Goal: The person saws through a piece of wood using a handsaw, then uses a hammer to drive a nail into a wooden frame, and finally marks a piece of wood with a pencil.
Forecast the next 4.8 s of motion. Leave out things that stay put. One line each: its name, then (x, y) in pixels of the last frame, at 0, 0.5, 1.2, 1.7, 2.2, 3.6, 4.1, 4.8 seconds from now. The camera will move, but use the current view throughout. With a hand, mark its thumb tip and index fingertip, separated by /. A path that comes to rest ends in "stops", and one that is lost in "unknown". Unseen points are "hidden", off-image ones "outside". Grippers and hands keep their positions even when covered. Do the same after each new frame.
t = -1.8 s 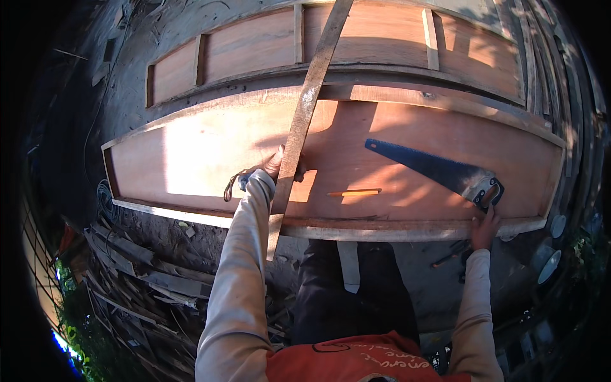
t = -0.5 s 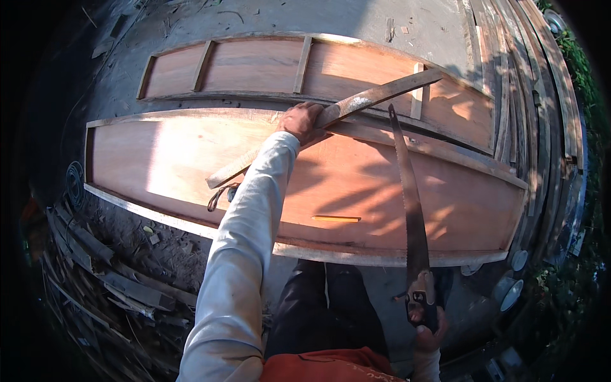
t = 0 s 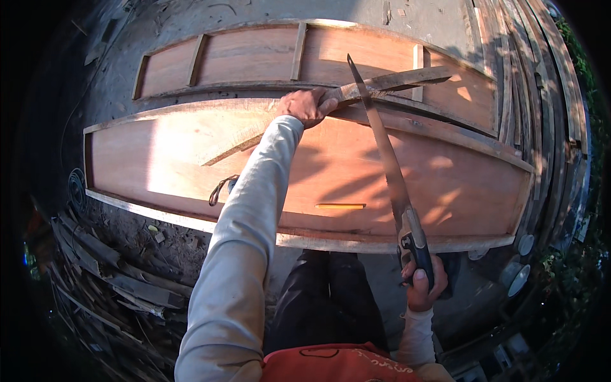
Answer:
handsaw with black handle: (396, 186) (375, 177) (363, 180) (348, 162) (318, 122) (319, 97) (332, 74) (324, 44)
wooden batten with white patch: (325, 102) (318, 99) (310, 95) (302, 82) (287, 70) (283, 58) (285, 56) (291, 49)
left hand: (335, 98)/(322, 95) (334, 86)/(319, 92) (329, 82)/(313, 90) (317, 69)/(301, 83) (296, 61)/(282, 76) (296, 45)/(287, 60) (303, 56)/(294, 56) (302, 53)/(295, 47)
right hand: (418, 270)/(414, 261) (402, 255)/(398, 248) (383, 262)/(382, 256) (370, 250)/(369, 241) (323, 207)/(325, 205) (355, 198)/(363, 143) (397, 154)/(394, 112) (339, 57)/(346, 46)

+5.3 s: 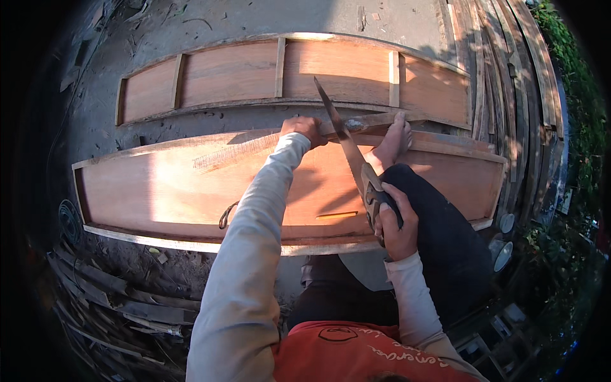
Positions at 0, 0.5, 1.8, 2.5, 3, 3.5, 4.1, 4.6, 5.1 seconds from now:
handsaw with black handle: (357, 162) (368, 197) (370, 186) (372, 164) (363, 143) (361, 156) (387, 209) (393, 212) (384, 181)
wooden batten with white patch: (313, 131) (311, 136) (316, 134) (327, 132) (328, 129) (320, 130) (323, 124) (325, 125) (332, 133)
left hand: (326, 143)/(317, 131) (327, 145)/(317, 132) (332, 145)/(322, 131) (341, 145)/(331, 129) (333, 142)/(324, 128) (333, 147)/(324, 132) (334, 141)/(324, 128) (339, 140)/(329, 125) (346, 143)/(335, 129)
right hand: (390, 223)/(388, 202) (405, 257)/(404, 235) (404, 240)/(402, 220) (400, 216)/(399, 198) (379, 185)/(377, 169) (389, 212)/(388, 195) (407, 255)/(406, 235) (415, 256)/(414, 236) (408, 228)/(409, 208)

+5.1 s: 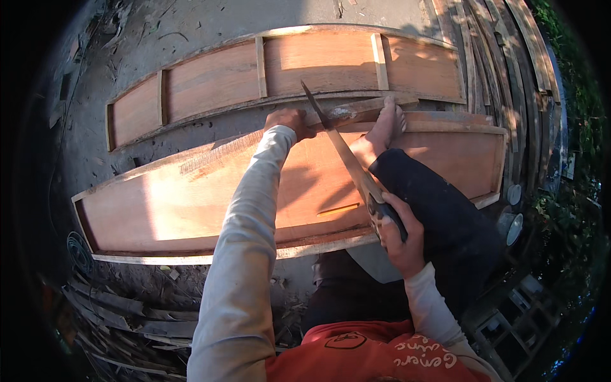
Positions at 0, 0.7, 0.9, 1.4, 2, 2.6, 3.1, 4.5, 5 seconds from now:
handsaw with black handle: (353, 167) (348, 186) (334, 130) (325, 118) (354, 182) (340, 140) (324, 105) (325, 114) (359, 171)
wooden batten with white patch: (299, 122) (286, 126) (297, 114) (294, 112) (282, 110) (293, 111) (297, 108) (287, 101) (288, 101)
left hand: (315, 131)/(302, 118) (299, 135)/(289, 121) (309, 127)/(297, 114) (306, 124)/(294, 112) (298, 127)/(287, 113) (308, 120)/(297, 108) (311, 118)/(299, 107) (304, 115)/(292, 104) (302, 112)/(291, 100)
right hand: (388, 217)/(387, 194) (382, 236)/(379, 215) (363, 173)/(361, 155) (351, 164)/(349, 145) (378, 232)/(376, 206) (366, 179)/(365, 159) (348, 146)/(348, 132) (357, 159)/(354, 144) (396, 227)/(392, 206)

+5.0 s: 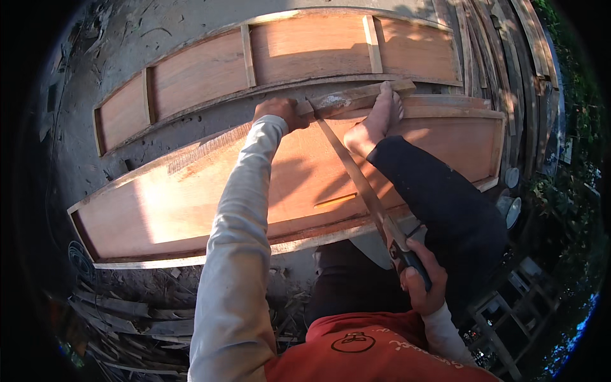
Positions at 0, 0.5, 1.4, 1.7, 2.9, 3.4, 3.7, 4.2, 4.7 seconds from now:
handsaw with black handle: (370, 201) (384, 221) (362, 222) (342, 209) (324, 136) (344, 156) (348, 148) (331, 139) (340, 164)
wooden batten with white patch: (289, 113) (295, 116) (288, 133) (287, 145) (301, 128) (303, 123) (310, 123) (305, 134) (299, 129)
left hand: (306, 126)/(293, 111) (307, 126)/(293, 113) (305, 140)/(291, 129) (304, 149)/(291, 140) (314, 137)/(301, 127) (312, 131)/(300, 120) (323, 134)/(309, 121) (318, 138)/(304, 129) (318, 141)/(304, 130)
right hand: (409, 262)/(405, 238) (407, 269)/(404, 243) (388, 271)/(387, 244) (371, 249)/(369, 224) (351, 183)/(350, 163) (370, 200)/(366, 182) (374, 196)/(372, 176) (352, 182)/(351, 161) (366, 207)/(364, 186)

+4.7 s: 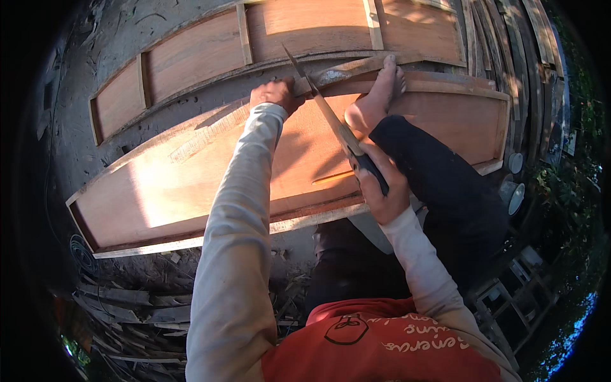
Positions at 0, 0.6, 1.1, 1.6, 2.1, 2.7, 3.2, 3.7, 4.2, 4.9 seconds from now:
handsaw with black handle: (336, 126) (353, 180) (341, 132) (356, 135) (353, 196) (318, 176) (368, 122) (367, 91) (379, 102) (348, 95)
wooden batten with white patch: (288, 91) (279, 94) (309, 100) (318, 107) (301, 190) (272, 150) (356, 62) (345, 47) (350, 52) (343, 66)
left hand: (310, 103)/(295, 92) (314, 100)/(299, 88) (317, 111)/(304, 89) (319, 126)/(306, 100) (268, 247)/(256, 226) (276, 230)/(264, 209) (376, 55)/(346, 9) (379, 34)/(363, 6) (374, 35)/(363, 8) (369, 49)/(359, 23)
right hand: (368, 180)/(366, 154) (388, 235)/(388, 211) (375, 194)/(377, 166) (403, 207)/(408, 174) (420, 297)/(411, 252) (404, 266)/(400, 235) (428, 179)/(425, 145) (424, 120)/(420, 91) (431, 132)/(430, 109) (395, 121)/(392, 99)

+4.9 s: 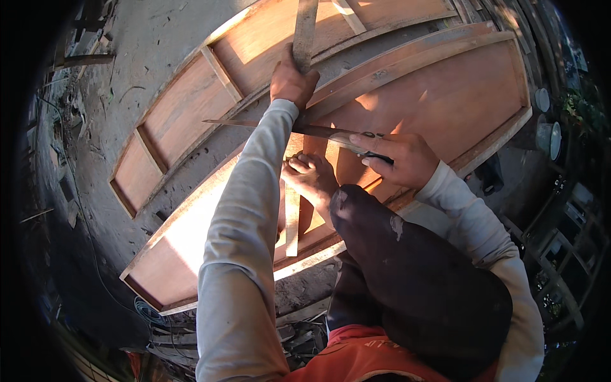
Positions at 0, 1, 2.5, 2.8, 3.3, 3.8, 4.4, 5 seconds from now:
handsaw with black handle: (323, 133) (324, 140) (414, 129) stops
wooden batten with white patch: (298, 110) (299, 121) (242, 356) (289, 370) (301, 351) (306, 310) (328, 292) (396, 290)
short plain wooden batten: hidden hidden (291, 240) (318, 236) (442, 179) (465, 164) (482, 152) (482, 152)
left hand: (317, 72)/(291, 44) (318, 77)/(292, 51) (241, 360)/(250, 351) (300, 374)/(293, 369) (319, 361)/(299, 351) (327, 320)/(305, 307) (344, 302)/(319, 294) (413, 290)/(386, 294)
right hand: (377, 165)/(363, 141) (390, 171)/(378, 151) (293, 327)/(277, 322) (313, 310)/(294, 307) (428, 298)/(449, 268) (482, 206)/(483, 191) (445, 301)/(448, 292) (494, 285)/(493, 276)

